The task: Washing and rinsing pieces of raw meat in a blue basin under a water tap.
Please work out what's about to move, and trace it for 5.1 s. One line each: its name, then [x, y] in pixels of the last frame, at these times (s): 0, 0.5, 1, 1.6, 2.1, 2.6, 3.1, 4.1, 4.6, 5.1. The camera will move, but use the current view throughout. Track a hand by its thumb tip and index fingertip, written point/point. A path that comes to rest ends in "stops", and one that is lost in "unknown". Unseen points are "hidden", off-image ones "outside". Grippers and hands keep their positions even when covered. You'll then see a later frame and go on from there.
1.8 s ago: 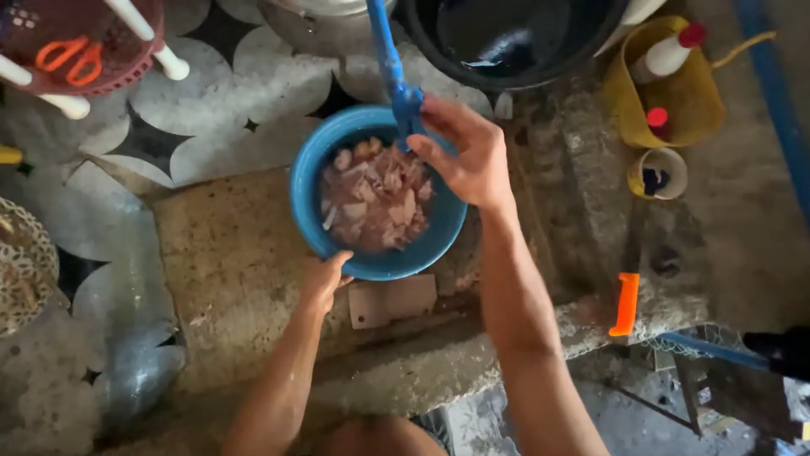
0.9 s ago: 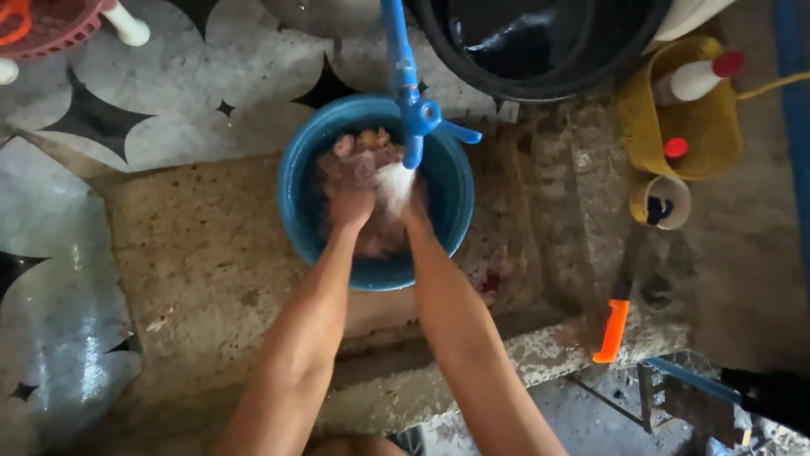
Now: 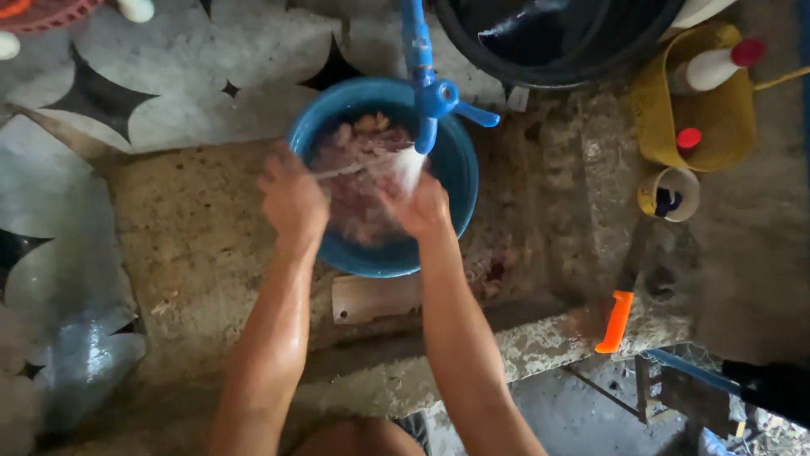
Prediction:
pile of raw meat pieces: [362, 180] [364, 197] [381, 192] [380, 191] [374, 192] [366, 174] [365, 197] [351, 243] [356, 238] [355, 217]
left hand: [306, 171]/[283, 155] [376, 290]/[372, 299] [373, 160]/[352, 152] [368, 187]/[337, 177] [336, 194]/[347, 195] [383, 189]/[368, 178] [347, 249]/[354, 239] [368, 284]/[368, 271] [341, 271]/[341, 271] [355, 206]/[373, 201]
right hand: [403, 166]/[389, 166] [411, 174]/[405, 163] [412, 179]/[411, 167] [417, 176]/[418, 160] [414, 181]/[417, 168] [388, 182]/[400, 180] [436, 203]/[407, 192] [442, 153]/[428, 167] [434, 159]/[427, 176] [441, 151]/[422, 155]

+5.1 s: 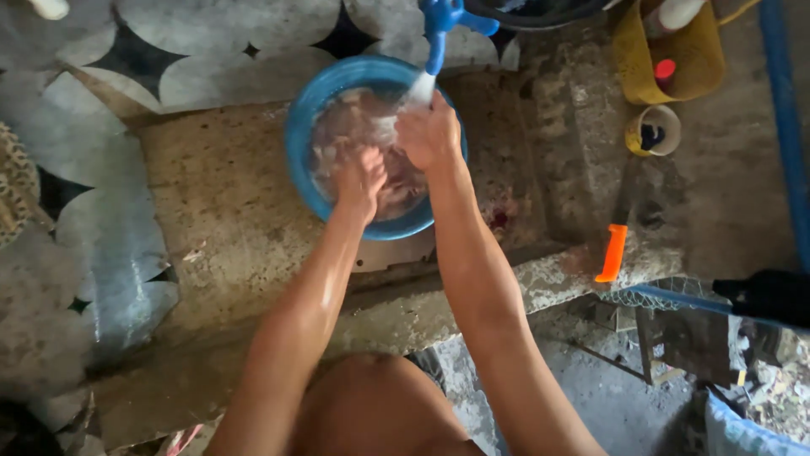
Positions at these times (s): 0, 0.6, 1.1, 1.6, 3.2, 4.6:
pile of raw meat pieces: [363, 146] [361, 153] [386, 166] [370, 163] [364, 165] [378, 155]
left hand: [361, 147]/[376, 147] [377, 115]/[392, 107] [364, 132]/[367, 126] [374, 222]/[366, 225] [369, 224]/[363, 227] [346, 170]/[340, 155]
right hand: [436, 96]/[419, 102] [503, 80]/[495, 73] [485, 84]/[480, 76] [391, 144]/[398, 138] [388, 119]/[395, 110] [455, 110]/[473, 94]

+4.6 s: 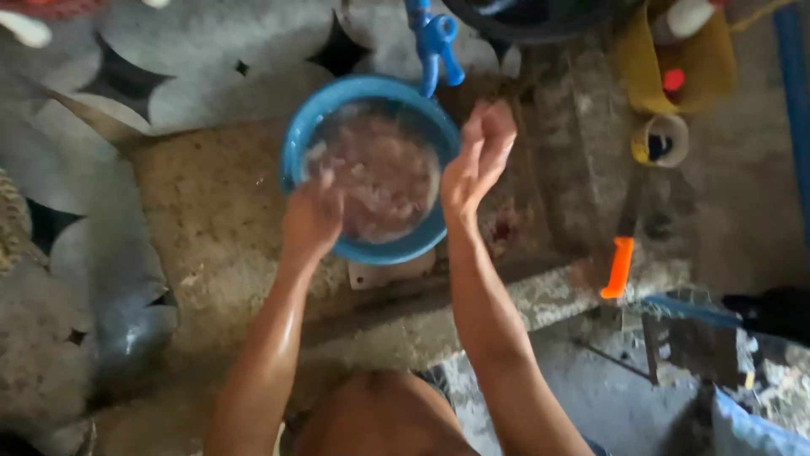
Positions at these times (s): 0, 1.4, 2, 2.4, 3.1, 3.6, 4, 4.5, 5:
left hand: [343, 188]/[336, 171] [346, 221]/[347, 211] [352, 225]/[352, 212] [349, 224]/[350, 214] [343, 227]/[345, 217] [337, 222]/[340, 215] [342, 225]/[343, 216] stops
right hand: [454, 128]/[474, 109] [411, 167]/[410, 155] [362, 153]/[368, 136] [376, 160]/[372, 137] [403, 202]/[406, 186] [478, 82]/[480, 79] [371, 162]/[387, 159] [428, 143]/[441, 125] [400, 185]/[404, 177]

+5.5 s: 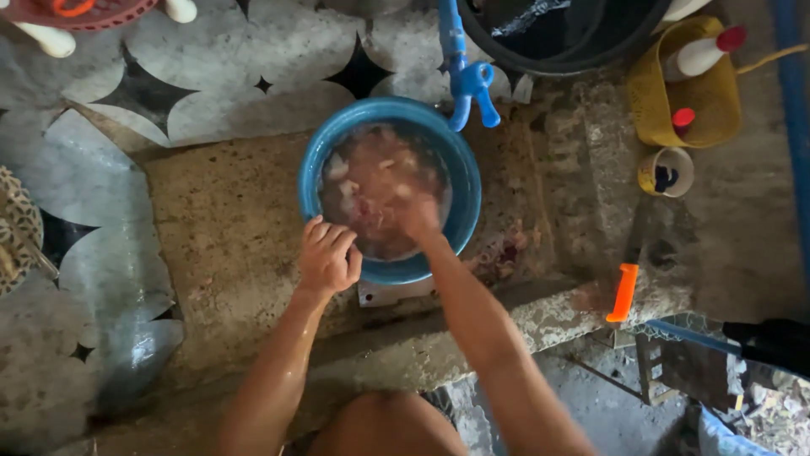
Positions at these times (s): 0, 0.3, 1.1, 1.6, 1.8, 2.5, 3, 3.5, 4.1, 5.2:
pale piece of raw meat: hidden hidden hidden hidden hidden [375, 221] [348, 227] [349, 241] [350, 236] hidden
pale piece of raw meat: hidden hidden hidden hidden hidden hidden [410, 176] [431, 185] [395, 206] hidden
left hand: [354, 246]/[356, 241] [355, 250]/[357, 242] [354, 246]/[355, 241] [354, 248]/[355, 241] [354, 248]/[356, 240] [366, 200]/[378, 196] [340, 213]/[349, 209] [344, 227]/[353, 222] [335, 222]/[350, 223] [367, 230]/[357, 203]
right hand: [398, 192]/[406, 191] [385, 201]/[385, 184] [524, 110]/[562, 90] [382, 173]/[389, 145] [401, 185]/[399, 167] [388, 215]/[382, 179] [408, 186]/[408, 172] [425, 191]/[424, 190] [419, 186]/[402, 201] [473, 115]/[476, 108]

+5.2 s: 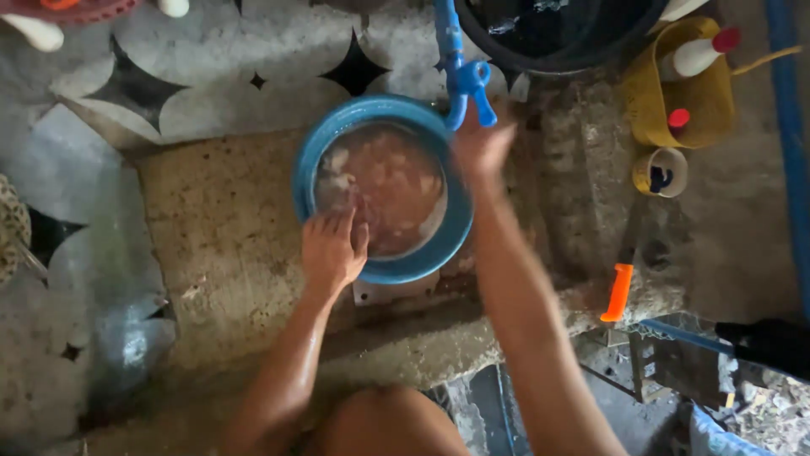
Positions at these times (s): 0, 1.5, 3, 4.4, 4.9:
handful of raw meat and skin: hidden [383, 206] [303, 224] [333, 258] [331, 251]
left hand: [364, 226]/[355, 199] [373, 184]/[369, 218] [271, 199]/[300, 167] [325, 223]/[346, 233] [343, 230]/[336, 250]
right hand: [472, 110]/[475, 103] [396, 202]/[395, 194] [366, 187]/[376, 175] [339, 245]/[334, 230] [352, 236]/[355, 225]

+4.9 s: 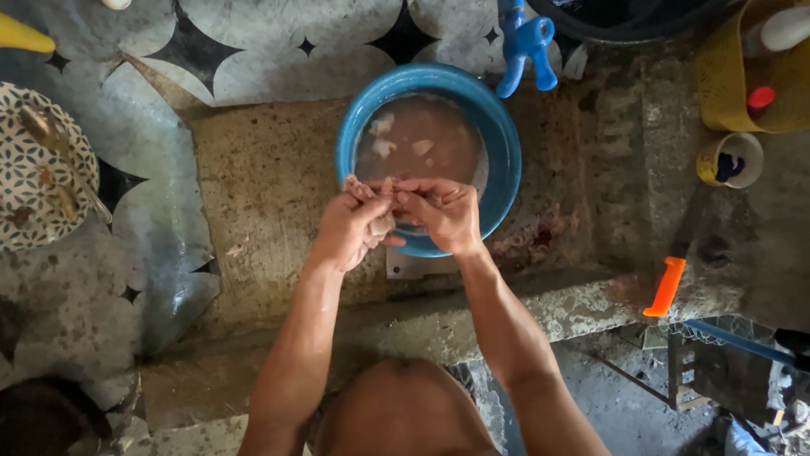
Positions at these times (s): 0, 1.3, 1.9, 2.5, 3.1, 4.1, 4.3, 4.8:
handful of raw meat and skin: [377, 209] [398, 224] [448, 227] [447, 230] [441, 240] [422, 242] [450, 222] [430, 217]
left hand: [391, 188]/[383, 208] [409, 212]/[416, 216] [474, 223]/[471, 240] [474, 254]/[462, 271] [420, 209]/[483, 221] [430, 222]/[463, 224] [448, 244]/[458, 203] [433, 229]/[429, 192]
right hand: [399, 196]/[402, 186] [618, 216]/[624, 213] [517, 230]/[533, 211] [498, 237]/[494, 235] [542, 240]/[550, 244] [500, 241]/[495, 236] [471, 236]/[466, 226] [450, 237]/[452, 217]

